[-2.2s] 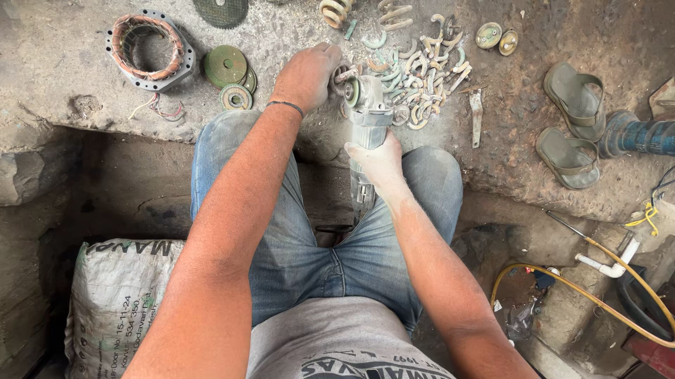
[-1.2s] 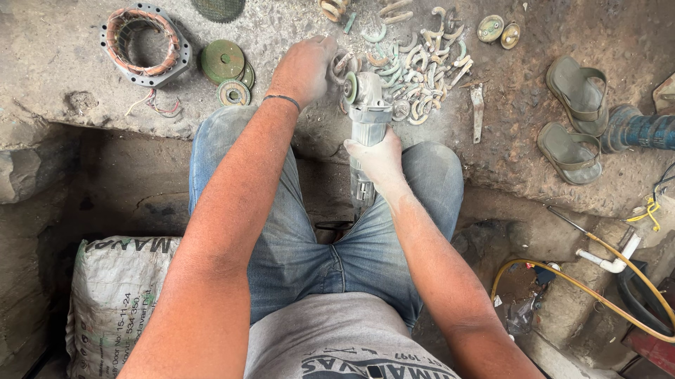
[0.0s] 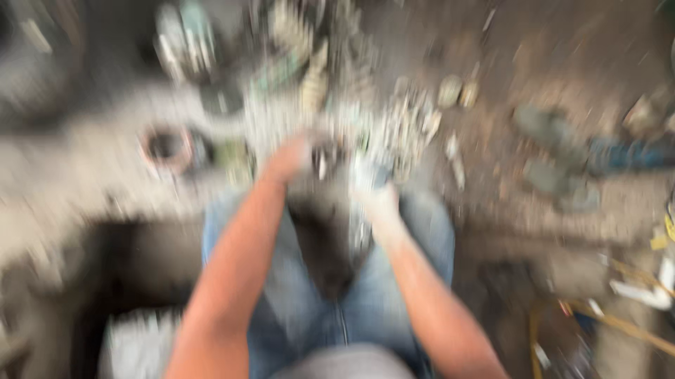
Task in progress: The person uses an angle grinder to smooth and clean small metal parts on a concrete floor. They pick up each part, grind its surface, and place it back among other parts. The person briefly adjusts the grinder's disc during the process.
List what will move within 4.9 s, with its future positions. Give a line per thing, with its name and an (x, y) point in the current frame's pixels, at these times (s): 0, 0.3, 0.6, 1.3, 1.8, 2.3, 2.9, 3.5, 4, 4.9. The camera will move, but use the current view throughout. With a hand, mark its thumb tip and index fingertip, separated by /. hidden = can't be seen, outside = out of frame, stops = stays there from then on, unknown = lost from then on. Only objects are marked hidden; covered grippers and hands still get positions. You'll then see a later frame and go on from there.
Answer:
grey angle grinder: (367, 189) (369, 179) (366, 180) (356, 178) stops
small coiled metal tube piece: (324, 158) (316, 136) (320, 132) stops
left hand: (327, 159)/(334, 138) (316, 141)/(316, 122) (313, 144)/(315, 118) (324, 150)/(314, 122) (324, 151)/(315, 120) (324, 150)/(315, 122) (326, 151)/(315, 122) (324, 148)/(314, 122) stops
right hand: (353, 186)/(361, 174) (352, 183)/(360, 173) (350, 185)/(355, 177) (340, 188)/(349, 176) (340, 189)/(348, 177) (339, 189)/(348, 178) (339, 191)/(344, 180) (338, 192)/(347, 180) (338, 190)/(348, 178) (343, 188)/(353, 176)

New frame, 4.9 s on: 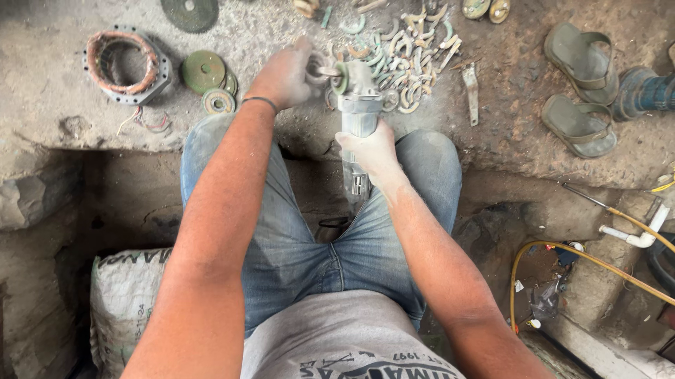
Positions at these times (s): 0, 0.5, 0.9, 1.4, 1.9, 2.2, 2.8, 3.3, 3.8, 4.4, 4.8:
grey angle grinder: (359, 121) (358, 121) (357, 122) (357, 122) (358, 122) (357, 123) (356, 121) (373, 117) (367, 117) (359, 118) (357, 120)
small coiled metal tube piece: (319, 67) (318, 67) (321, 70) (322, 71) (324, 71) (324, 71) (320, 70) (310, 57) (317, 51) (327, 67) (326, 72)
left hand: (315, 86)/(309, 52) (316, 91)/(306, 54) (316, 91)/(308, 55) (316, 93)/(308, 54) (319, 91)/(309, 54) (319, 93)/(309, 57) (318, 90)/(309, 56) (321, 83)/(289, 40) (319, 78)/(303, 42) (320, 92)/(313, 58) (317, 88)/(312, 56)
right hand: (341, 136)/(353, 120) (339, 134)/(349, 121) (338, 137)/(350, 122) (337, 137)/(351, 121) (337, 138)/(352, 122) (337, 137)/(351, 123) (337, 135)/(353, 119) (355, 121)/(361, 112) (349, 125)/(356, 116) (340, 132)/(348, 119) (339, 133)/(351, 120)

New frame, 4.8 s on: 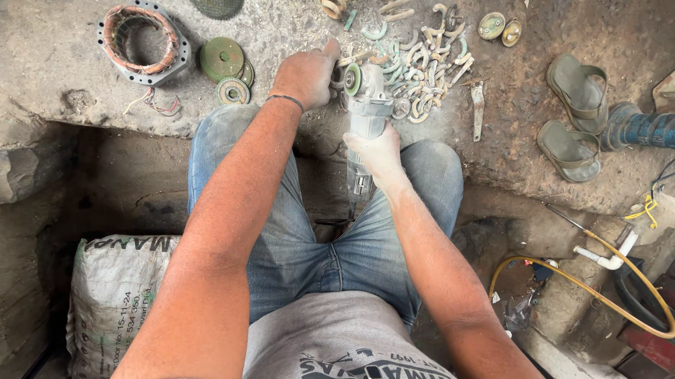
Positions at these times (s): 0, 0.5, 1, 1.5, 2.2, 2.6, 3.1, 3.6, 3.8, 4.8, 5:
grey angle grinder: (366, 124) (368, 125) (367, 125) (366, 123) (386, 119) (384, 116) (374, 119) (366, 122) stops
small coiled metal tube piece: (340, 74) (339, 73) (338, 72) (338, 75) (338, 57) (344, 66) (342, 61) stops
left hand: (329, 89)/(327, 56) (322, 82)/(325, 55) (329, 90)/(324, 57) (330, 90)/(323, 59) (330, 85)/(311, 38) (329, 89)/(322, 41) (317, 67)/(319, 47) (311, 60)/(339, 26) (317, 60)/(335, 34) (314, 63)/(330, 40) (314, 62)/(328, 45)
right hand: (347, 136)/(360, 124) (348, 139)/(359, 126) (347, 139)/(363, 122) (346, 136)/(367, 121) (368, 123)/(375, 114) (365, 122)/(371, 115) (354, 131)/(364, 120) (347, 134)/(358, 120) stops

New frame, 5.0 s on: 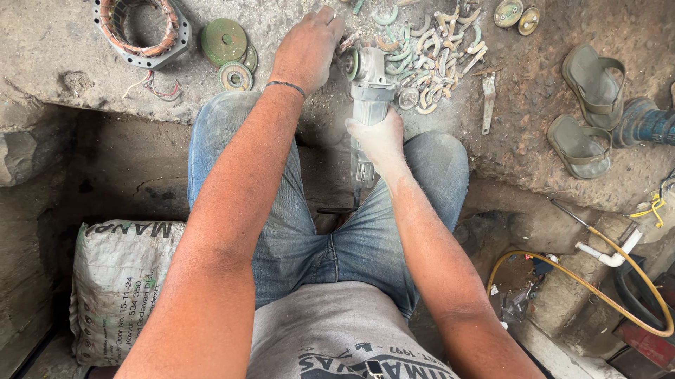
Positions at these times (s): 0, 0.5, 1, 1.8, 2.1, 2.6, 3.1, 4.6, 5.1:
grey angle grinder: (369, 109) (369, 109) (382, 104) (396, 109) (403, 111) (398, 114) (399, 115) (393, 124) (391, 126)
small coiled metal tube piece: (346, 45) (348, 44) (345, 40) (328, 68) stops
left hand: (318, 50)/(333, 32) (318, 50)/(334, 31) (330, 53)/(328, 23) (317, 53)/(321, 19) (339, 138)/(356, 117) (361, 196)/(374, 150) (359, 206)/(360, 168) (185, 161)/(155, 131) (332, 359)/(346, 306)
right hand: (349, 123)/(364, 109) (348, 122)/(364, 108) (362, 113)/(371, 106) (381, 105)/(389, 90) (392, 108)/(399, 92) (388, 109)/(385, 101) (392, 110)/(391, 102) (387, 116)/(376, 112) (384, 119)/(373, 111)

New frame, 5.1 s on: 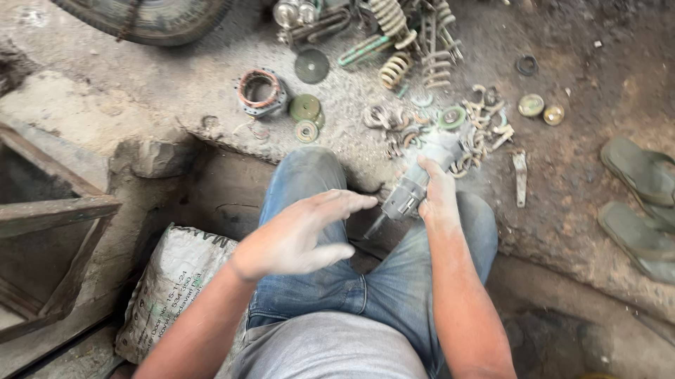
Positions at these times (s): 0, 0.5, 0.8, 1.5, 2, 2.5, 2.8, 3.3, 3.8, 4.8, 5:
grey angle grinder: (426, 166) (421, 163) (415, 153) (414, 145) (414, 148) (412, 155) (412, 159) (410, 151) (412, 156) stops
left hand: (345, 255)/(363, 208) (416, 153)/(420, 141) (424, 138)/(427, 131) (430, 129)/(427, 97) (429, 131)/(424, 104) (427, 145)/(419, 112) (430, 145)/(420, 109) (428, 147)/(421, 111) (429, 151)/(424, 115) (425, 145)/(426, 119) (424, 140)/(424, 117)
right hand: (420, 159)/(413, 155) (436, 158)/(407, 154) (418, 153)/(403, 150) (390, 172)/(397, 156) (389, 178)/(398, 158) (387, 184)/(397, 166) (386, 182)/(396, 163) (460, 159)/(453, 163) (474, 135)/(467, 139) (511, 189)/(527, 193) (511, 184)/(518, 185)

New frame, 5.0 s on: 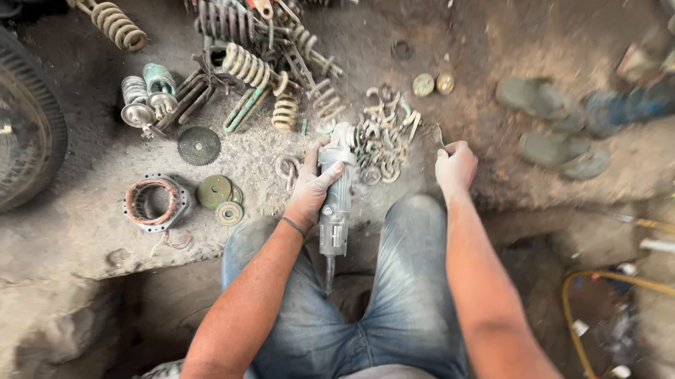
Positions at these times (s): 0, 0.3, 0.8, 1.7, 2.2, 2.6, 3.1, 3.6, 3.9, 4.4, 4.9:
grey angle grinder: (337, 187) (342, 188) (337, 185) (333, 185) (346, 202) (347, 194) (345, 194) (352, 194) (357, 197) (359, 197) (362, 197)
flat metal grinder spanner: (441, 142) (394, 154) (367, 154) (363, 141) (369, 166) (374, 187) (407, 172) (437, 159) stops
left hand: (341, 165)/(330, 137) (343, 163)/(331, 137) (341, 164)/(325, 137) (322, 154)/(331, 141) (356, 174)/(351, 151) (345, 164)/(341, 145) (345, 163)/(340, 144) (354, 167)/(351, 146) (360, 170)/(354, 149) (364, 171)/(356, 148) (369, 170)/(359, 146)
right hand: (440, 148)/(446, 146) (402, 154)/(397, 155) (375, 155)/(362, 171) (368, 148)/(367, 158) (401, 151)/(400, 141) (373, 195)/(377, 185) (396, 155)/(395, 146) (387, 149)/(385, 141) (388, 160)/(383, 140) (392, 161)/(382, 143) (384, 155)/(380, 145)

